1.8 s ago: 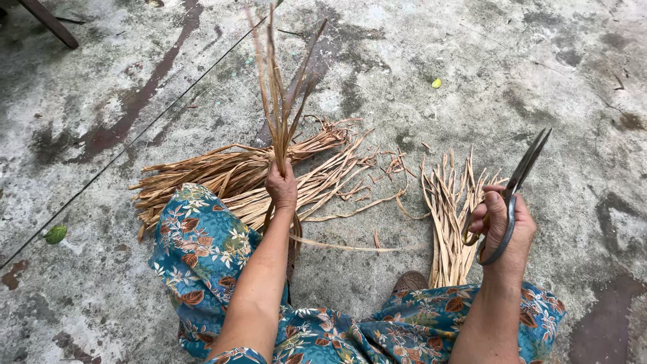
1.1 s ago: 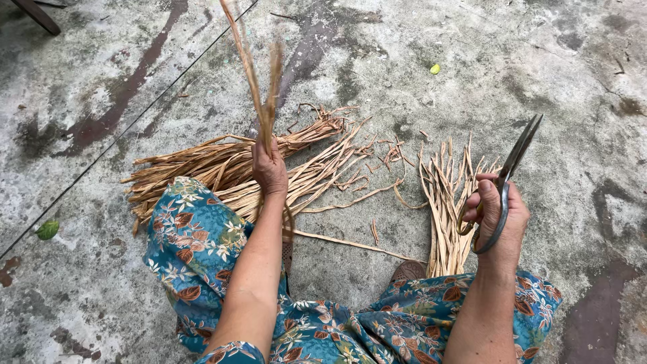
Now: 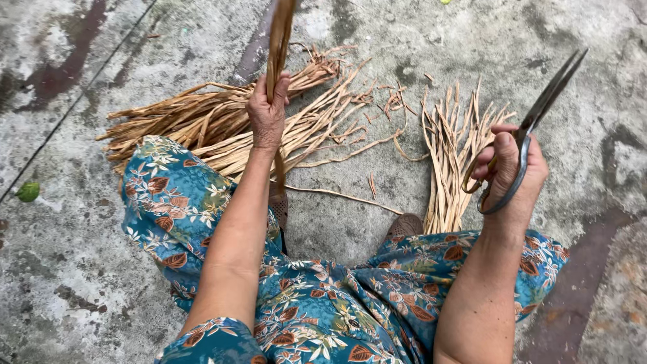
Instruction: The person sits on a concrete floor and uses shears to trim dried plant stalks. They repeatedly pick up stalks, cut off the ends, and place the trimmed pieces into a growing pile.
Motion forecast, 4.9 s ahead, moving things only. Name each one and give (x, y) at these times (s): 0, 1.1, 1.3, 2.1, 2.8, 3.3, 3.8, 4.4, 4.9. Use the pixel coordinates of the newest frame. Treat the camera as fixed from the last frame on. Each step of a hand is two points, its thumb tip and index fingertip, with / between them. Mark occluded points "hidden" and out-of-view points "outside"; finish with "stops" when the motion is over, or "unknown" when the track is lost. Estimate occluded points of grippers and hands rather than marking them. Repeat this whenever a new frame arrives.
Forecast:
large metal shears: (522, 134) (498, 135) (468, 141) (414, 152) (412, 148) (427, 140) (419, 143) (432, 138) (430, 139)
bunch of dried stalks: (275, 76) (337, 99) (330, 100) (338, 114) (341, 118) (337, 117) (338, 120) (341, 127) (344, 133)
left hand: (287, 80)/(289, 77) (324, 123)/(342, 121) (327, 121)/(341, 123) (339, 134)/(342, 132) (339, 137)/(337, 129) (331, 138)/(327, 132) (332, 141)/(328, 129) (334, 146)/(333, 137) (337, 153)/(335, 137)
right hand: (503, 132)/(498, 130) (470, 137)/(475, 127) (436, 153)/(449, 134) (388, 170)/(403, 149) (389, 165)/(407, 144) (399, 161)/(418, 138) (394, 163)/(412, 144) (405, 160)/(424, 138) (403, 161)/(424, 140)

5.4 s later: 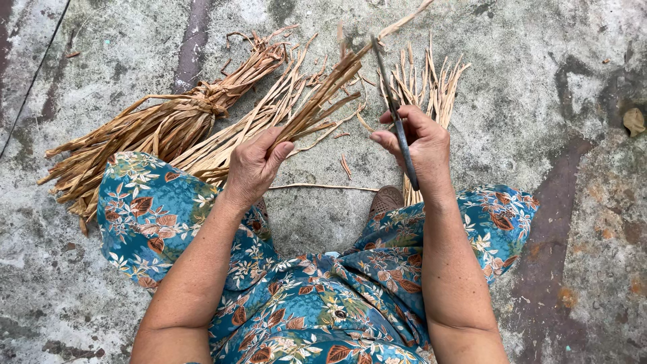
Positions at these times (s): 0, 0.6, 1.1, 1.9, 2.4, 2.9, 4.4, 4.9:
large metal shears: (394, 111) (432, 99) (444, 104) (565, 129) (589, 152) (560, 135) (481, 94) (475, 93)
bunch of dried stalks: (296, 123) (305, 131) (274, 125) (360, 105) (417, 139) hidden hidden hidden
bunch of dried stalks: hidden hidden hidden hidden hidden hidden (245, 132) (231, 85)
left hand: (293, 145)/(289, 130) (291, 156)/(291, 140) (298, 144)/(294, 129) (373, 94)/(378, 105) (442, 155)/(413, 137) (284, 173)/(274, 162) (249, 142)/(245, 134) (246, 91)/(242, 86)
right hand: (371, 135)/(383, 118) (407, 111)/(412, 102) (425, 105)/(421, 101) (561, 138)/(532, 126) (588, 168)/(553, 151) (566, 150)/(532, 141) (467, 95)/(457, 93) (463, 91)/(452, 92)

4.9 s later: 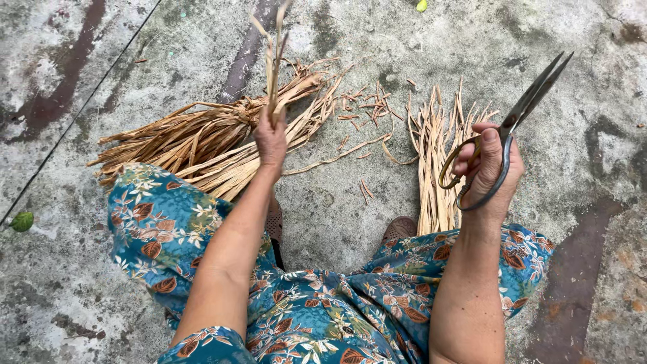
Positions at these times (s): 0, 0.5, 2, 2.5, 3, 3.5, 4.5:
large metal shears: (502, 132) (504, 134) (458, 146) (460, 141) (463, 136) (456, 145) (414, 154)
bunch of dried stalks: (273, 101) (323, 135) (288, 113) (274, 119) (277, 129) (284, 131) (303, 123)
left hand: (285, 108)/(282, 104) (342, 141)/(334, 130) (301, 118)/(308, 125) (290, 123)/(298, 130) (285, 136)/(294, 138) (297, 142)/(305, 139) (308, 138)/(309, 139)
right hand: (490, 129)/(479, 129) (491, 131)/(481, 130) (433, 147)/(442, 137) (435, 149)/(446, 136) (441, 136)/(449, 125) (424, 154)/(443, 129) (389, 178)/(406, 142)

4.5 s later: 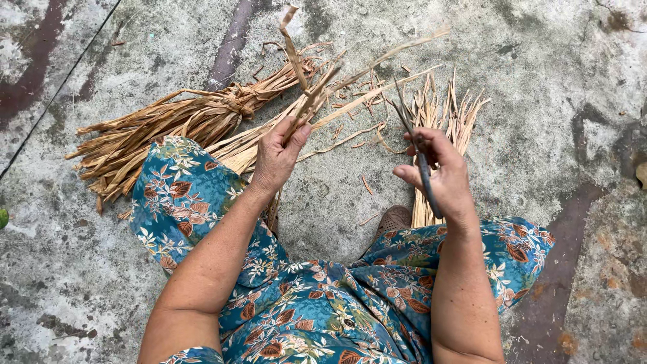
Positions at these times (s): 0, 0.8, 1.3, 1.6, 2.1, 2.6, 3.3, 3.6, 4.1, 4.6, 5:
large metal shears: (418, 147) (417, 145) (415, 143) (446, 135) (452, 134) (530, 162) (574, 187) (540, 191) (467, 148) (454, 134) (458, 135)
bunch of dried stalks: (301, 114) (333, 142) (349, 157) (320, 125) (336, 152) (343, 119) hidden hidden hidden hidden hidden
bunch of dried stalks: hidden hidden hidden hidden hidden hidden hidden hidden (255, 160) (254, 135) (254, 89)
left hand: (308, 130)/(308, 131) (334, 151)/(330, 150) (345, 169)/(342, 164) (331, 138)/(321, 140) (346, 161)/(341, 160) (367, 128)/(366, 119) (389, 183)/(378, 167) (291, 162)/(278, 145) (262, 174)/(248, 160) (258, 141)/(254, 143) (272, 104)/(273, 99)
right hand: (392, 172)/(410, 133) (392, 168)/(408, 140) (394, 164)/(404, 140) (415, 146)/(428, 129) (424, 146)/(435, 129) (501, 163)/(512, 151) (550, 192)/(550, 176) (526, 181)/(530, 172) (435, 150)/(452, 138) (422, 139)/(440, 130) (429, 138)/(444, 131)

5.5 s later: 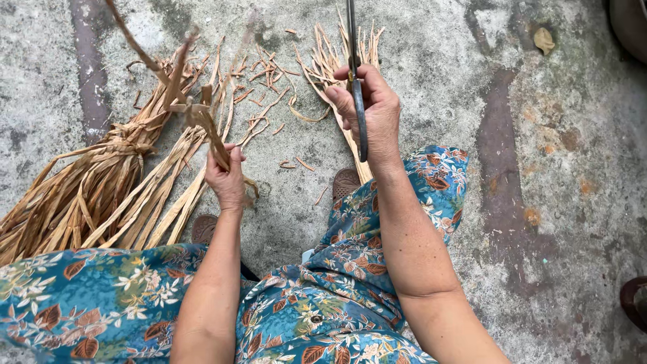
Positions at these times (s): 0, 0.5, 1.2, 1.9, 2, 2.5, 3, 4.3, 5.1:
large metal shears: (355, 81) (362, 74) (339, 87) (323, 98) (321, 98) (340, 84) (332, 95) (328, 101) (359, 78)
bunch of dried stalks: (212, 136) (218, 120) (202, 143) (204, 144) (212, 146) (223, 149) (244, 167) (247, 160) (214, 150)
left hand: (237, 149)/(233, 146) (234, 138)/(247, 128) (211, 161)/(226, 155) (209, 173)/(218, 165) (212, 175)/(219, 166) (218, 177)/(219, 170) (233, 188)/(228, 176) (237, 185)/(236, 184) (232, 162)/(225, 160)
right hand: (327, 89)/(338, 76) (338, 87)/(345, 73) (314, 109)/(326, 79) (308, 130)/(313, 101) (304, 129)/(310, 100) (317, 109)/(326, 89) (316, 130)/(324, 90) (314, 136)/(322, 96) (334, 100)/(345, 76)

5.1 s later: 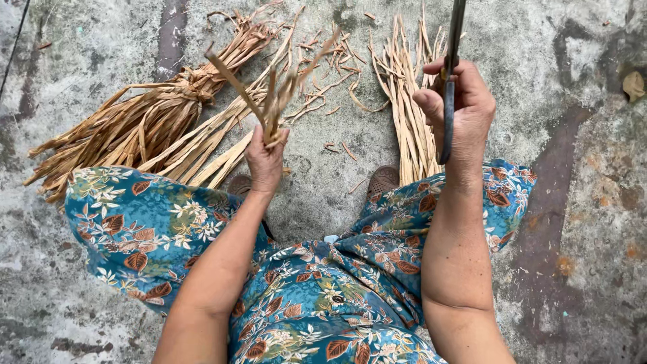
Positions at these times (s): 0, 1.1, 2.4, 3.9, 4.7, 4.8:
large metal shears: (448, 76) (559, 125) (442, 76) (406, 93) (375, 97) (377, 94)
bunch of dried stalks: hidden hidden (256, 105) (264, 74) (281, 84) (276, 84)
left hand: (285, 131)/(278, 128) (404, 143)/(380, 134) (257, 124)/(250, 121) (270, 86)/(290, 92) (289, 103)/(301, 103) (283, 99)/(299, 103)
right hand: (416, 93)/(431, 72) (522, 132)/(529, 117) (409, 93)/(425, 71) (383, 119)/(394, 93) (357, 129)/(368, 109) (358, 124)/(370, 106)

